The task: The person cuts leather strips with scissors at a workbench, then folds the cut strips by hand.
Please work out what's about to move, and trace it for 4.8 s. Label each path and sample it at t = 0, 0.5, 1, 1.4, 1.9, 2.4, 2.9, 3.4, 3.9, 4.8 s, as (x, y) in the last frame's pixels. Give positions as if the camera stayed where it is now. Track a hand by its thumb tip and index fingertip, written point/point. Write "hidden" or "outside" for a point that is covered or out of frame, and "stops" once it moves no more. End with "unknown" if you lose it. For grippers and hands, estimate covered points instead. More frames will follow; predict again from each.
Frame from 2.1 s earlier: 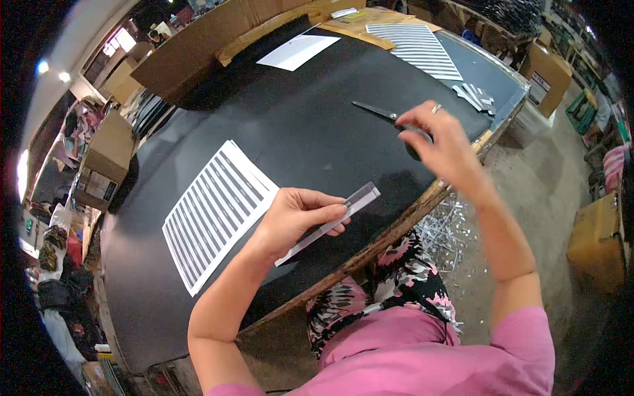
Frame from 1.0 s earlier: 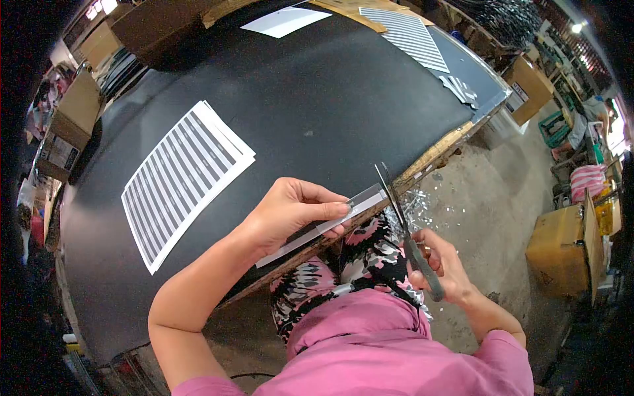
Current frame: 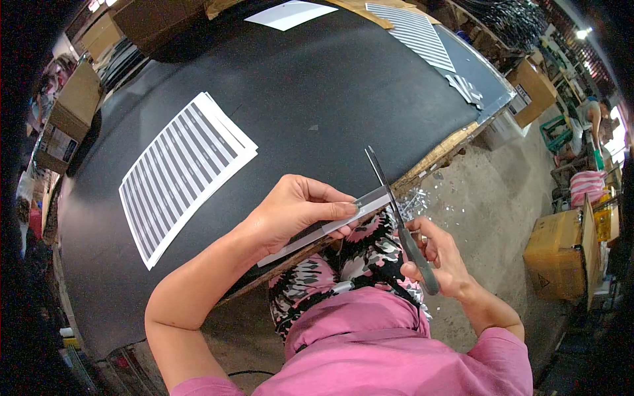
black-handled scissors: (401, 226) (404, 232) (416, 238) (393, 227) (422, 148) (353, 174) (328, 175) (345, 225) (406, 228) (386, 209)
bundle of grey-and-white label strips: (328, 225) (332, 231) (336, 246) (340, 256) (358, 155) (334, 169) (328, 154) (334, 150) (338, 167) (348, 181)
left hand: (353, 210)/(354, 208) (358, 215)/(357, 213) (364, 237)/(364, 232) (357, 250)/(357, 243) (337, 180)/(335, 157) (331, 177)/(341, 173) (323, 169)/(330, 163) (332, 158)/(339, 161) (337, 170)/(340, 178) (343, 188)/(348, 194)
right hand: (398, 270)/(401, 235) (398, 280)/(405, 243) (404, 283)/(414, 250) (379, 250)/(379, 210) (388, 195)/(403, 163) (356, 210)/(379, 184) (346, 216)/(370, 186) (350, 239)/(369, 208) (399, 273)/(404, 249) (378, 251)/(388, 230)

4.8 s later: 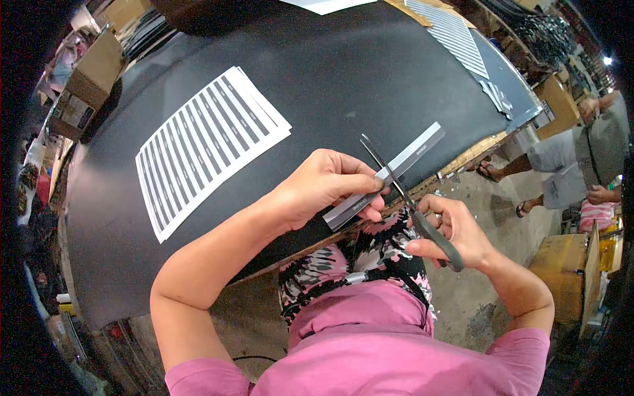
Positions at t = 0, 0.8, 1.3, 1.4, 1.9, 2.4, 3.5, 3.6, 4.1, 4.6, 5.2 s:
black-handled scissors: (412, 208) (410, 208) (398, 183) (396, 181) (400, 134) (376, 140) stops
bundle of grey-and-white label strips: (384, 176) (380, 178) (359, 158) (339, 179) (328, 152) (331, 147) (458, 173) (459, 168) hidden hidden hidden
short bundle of grey-and-white label strips: hidden hidden hidden (383, 125) (370, 134) (370, 134) (370, 134) (370, 134) (373, 129) stops
left hand: (379, 183)/(381, 189) (377, 182)/(381, 187) (358, 158)/(364, 167) (356, 155)/(360, 165) (338, 127)/(344, 131) (344, 125)/(343, 129) (422, 95)/(411, 74) (401, 104)/(398, 85) (378, 131)/(393, 107) stops
right hand: (405, 248)/(414, 229) (400, 248)/(413, 226) (391, 219)/(406, 213) (389, 214)/(404, 209) (398, 159)/(420, 123) (363, 119)/(362, 118) (456, 143)/(451, 140) (454, 139)/(450, 138) (408, 201)/(408, 196) stops

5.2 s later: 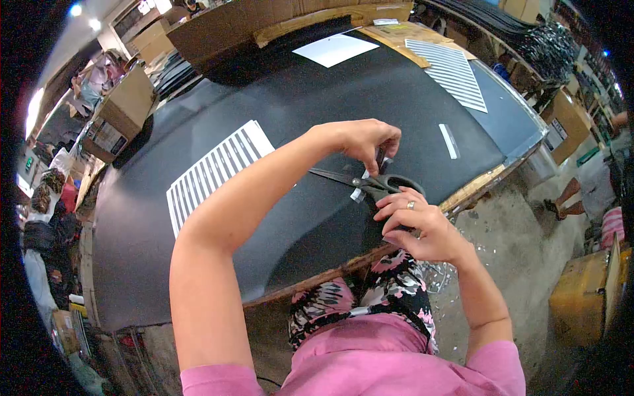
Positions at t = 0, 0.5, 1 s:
black-handled scissors: (365, 184) (360, 172) (355, 179)
bundle of grey-and-white label strips: hidden (406, 214) (374, 190)
short bundle of grey-and-white label strips: (371, 174) (316, 160) (291, 207)
left hand: (374, 177)/(390, 155) (312, 158)/(313, 146) (285, 208)/(282, 201)
right hand: (391, 238)/(392, 234) (390, 196)/(392, 192) (308, 212)/(304, 192)

